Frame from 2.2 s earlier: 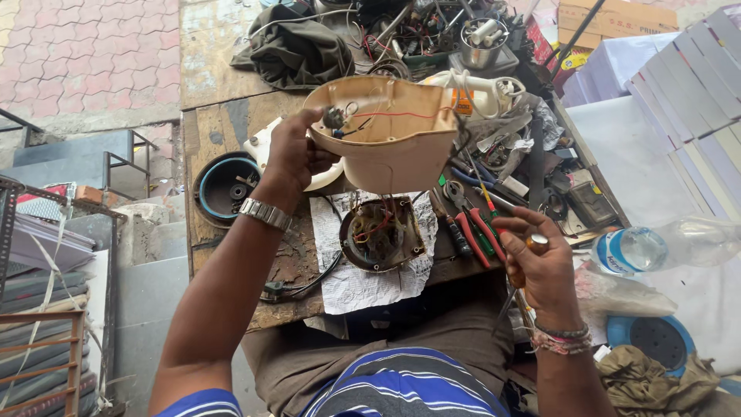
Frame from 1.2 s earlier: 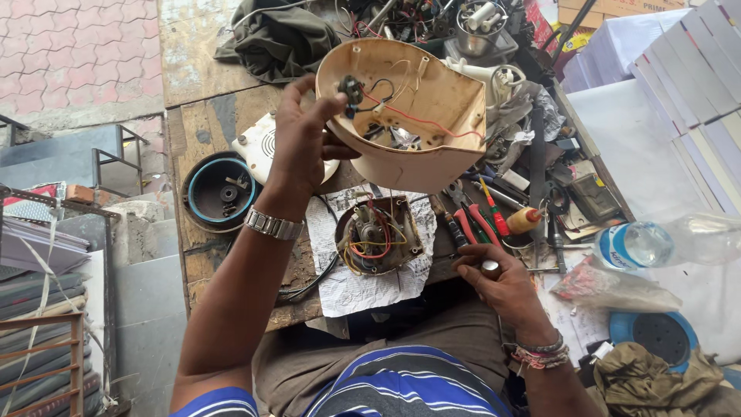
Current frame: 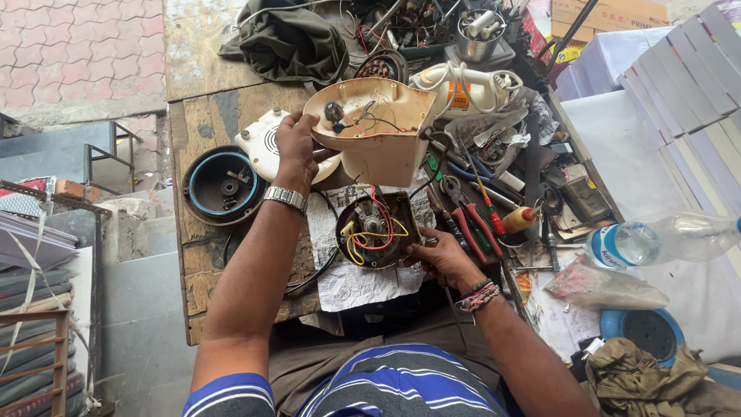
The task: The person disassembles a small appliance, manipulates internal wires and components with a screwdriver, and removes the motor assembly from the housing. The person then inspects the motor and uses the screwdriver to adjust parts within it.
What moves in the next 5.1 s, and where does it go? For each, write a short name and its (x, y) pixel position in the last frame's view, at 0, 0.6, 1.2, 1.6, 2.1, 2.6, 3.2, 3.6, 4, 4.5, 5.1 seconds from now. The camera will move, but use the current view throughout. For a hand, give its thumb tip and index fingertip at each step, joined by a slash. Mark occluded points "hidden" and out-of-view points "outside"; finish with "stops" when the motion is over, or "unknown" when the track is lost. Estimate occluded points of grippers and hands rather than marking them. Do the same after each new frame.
large cream plastic appliance housing: (373, 127) (317, 94) (348, 109) stops
small cream plastic motor cover: (388, 236) (399, 262) (385, 248) (387, 248) (386, 247) (386, 247) (389, 227) (387, 223) (387, 223) (390, 223) (394, 219)
electric motor with colored wires: (370, 228) (383, 254) (368, 243) (371, 242) (369, 242) (371, 244) (378, 209) (378, 205) (378, 205) (371, 206) (370, 194)
yellow-handled screwdriver: (449, 295) (458, 311) (454, 297) (450, 295) (445, 295) (444, 293) (471, 259) (497, 227) (446, 199) (449, 206) (449, 206)
black power cord with plug: (313, 276) (313, 276) (313, 276) (274, 284) (261, 283) (267, 266) stops
left hand: (314, 117)/(307, 112) (268, 104)/(248, 95) (313, 143)/(302, 143) (330, 267)/(328, 260) (323, 238)/(319, 241) (343, 265)/(336, 255) (344, 219)/(337, 210) (348, 247)/(345, 239) (357, 256)/(347, 243) (394, 233)/(352, 184) (387, 224)/(354, 176)
right hand: (409, 249)/(408, 231) (424, 278)/(424, 262) (415, 256)/(418, 247) (407, 258)/(409, 248) (409, 256)/(409, 246) (408, 254)/(409, 246) (421, 267)/(422, 231) (476, 232)/(479, 218) (457, 224)/(451, 217) (395, 263)/(395, 248) (403, 247)/(405, 227)

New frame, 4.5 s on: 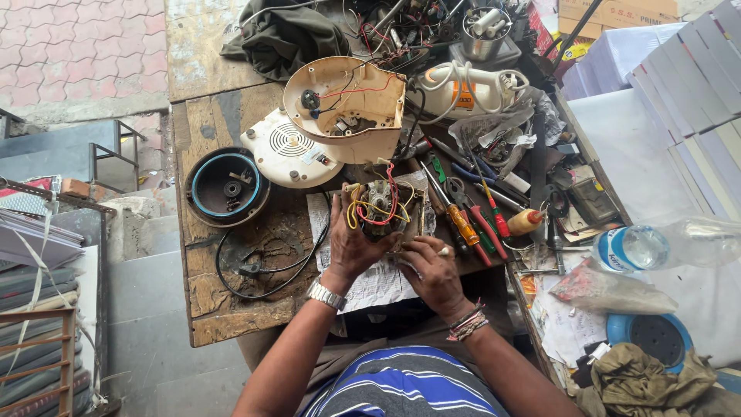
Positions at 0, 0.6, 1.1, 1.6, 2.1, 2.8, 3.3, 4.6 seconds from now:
small cream plastic motor cover: (397, 224) (401, 219) (404, 229) (404, 232) (434, 197) (450, 132) stops
electric motor with colored wires: (377, 205) (376, 192) (387, 206) (378, 198) (340, 215) (371, 223) (379, 222) (368, 232)
left hand: (401, 234)/(358, 185) (394, 225)/(360, 175) (401, 236)/(377, 191) (405, 227)/(368, 173) (339, 218)/(310, 187) (367, 205)/(349, 200) (370, 224)/(344, 212) (369, 252)/(365, 246)
right hand: (401, 265)/(402, 250) (410, 248)/(412, 228) (408, 251)/(411, 234) (405, 254)/(414, 239) (461, 237)/(462, 220) (431, 223)/(437, 206) (408, 246)/(407, 247) (404, 254)/(405, 253)

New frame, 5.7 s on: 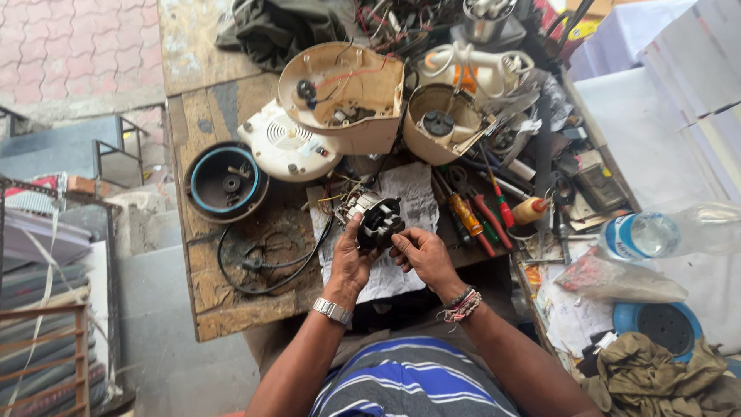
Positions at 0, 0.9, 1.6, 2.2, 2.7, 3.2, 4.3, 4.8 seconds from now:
electric motor with colored wires: (370, 218) (376, 208) (383, 192) (393, 207) (377, 213) (398, 206) (394, 205) (392, 206)
left hand: (355, 215)/(368, 218) (363, 207)/(360, 209) (385, 205)/(369, 170) (404, 237)/(395, 201) (380, 245)/(366, 207) (403, 240)/(391, 197) (388, 232)/(391, 198) (390, 237)/(387, 199)
right hand: (395, 238)/(392, 244) (399, 223)/(393, 235) (394, 203)/(393, 218) (412, 236)/(409, 247) (392, 242)/(388, 251) (411, 221)/(428, 208) (405, 220)/(415, 206) (402, 223)/(410, 207)

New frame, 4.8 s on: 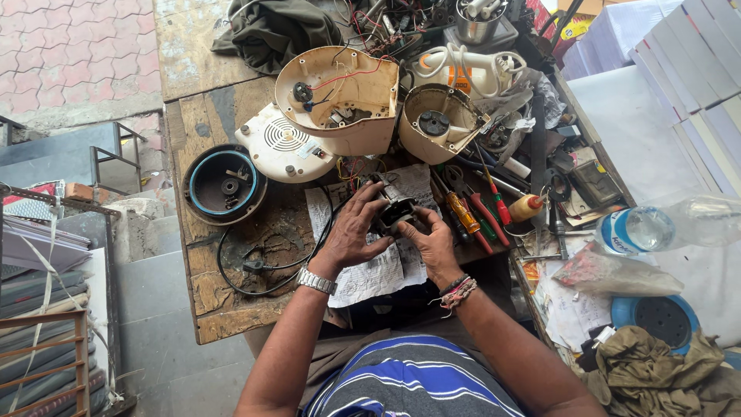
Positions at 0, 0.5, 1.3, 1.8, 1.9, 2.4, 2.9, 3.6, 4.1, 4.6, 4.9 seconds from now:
yellow-handled screwdriver: (455, 202) (455, 202) (455, 202) (452, 203) (451, 203) (453, 211) (448, 220) stops
black-handled screwdriver: (452, 214) (452, 214) hidden hidden hidden hidden (450, 219) (458, 239) (452, 257) (452, 257) (448, 247)
left hand: (390, 241)/(386, 203) (390, 247)/(379, 205) (411, 233)/(392, 199) (407, 231)/(393, 197) (407, 231)/(393, 198) (405, 234)/(390, 200) (406, 234)/(390, 198) (412, 231)/(398, 195) (409, 235)/(394, 198) (412, 235)/(396, 196) (416, 229)/(403, 194)
right hand: (402, 226)/(409, 210) (396, 233)/(408, 212) (451, 226)/(462, 199) (454, 235)/(458, 214) (454, 235)/(458, 215) (462, 235)/(462, 222) (452, 242)/(451, 224) (458, 247)/(464, 233) (447, 277)/(454, 252) stops

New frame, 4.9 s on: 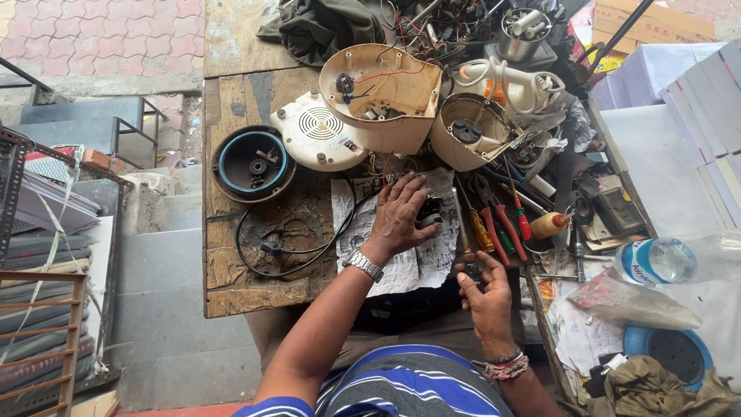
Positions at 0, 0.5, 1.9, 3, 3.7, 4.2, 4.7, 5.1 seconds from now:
black-handled screwdriver: (467, 248) (454, 253) (459, 257) (460, 257) (452, 262) (452, 262) (453, 264) (450, 258)
right hand: (461, 277)/(476, 255) (452, 283)/(464, 262) (461, 282)/(471, 263) (472, 275)/(469, 260) (469, 274)/(456, 264) (466, 274)/(454, 265) (467, 269)/(450, 259) (459, 269)/(448, 258)

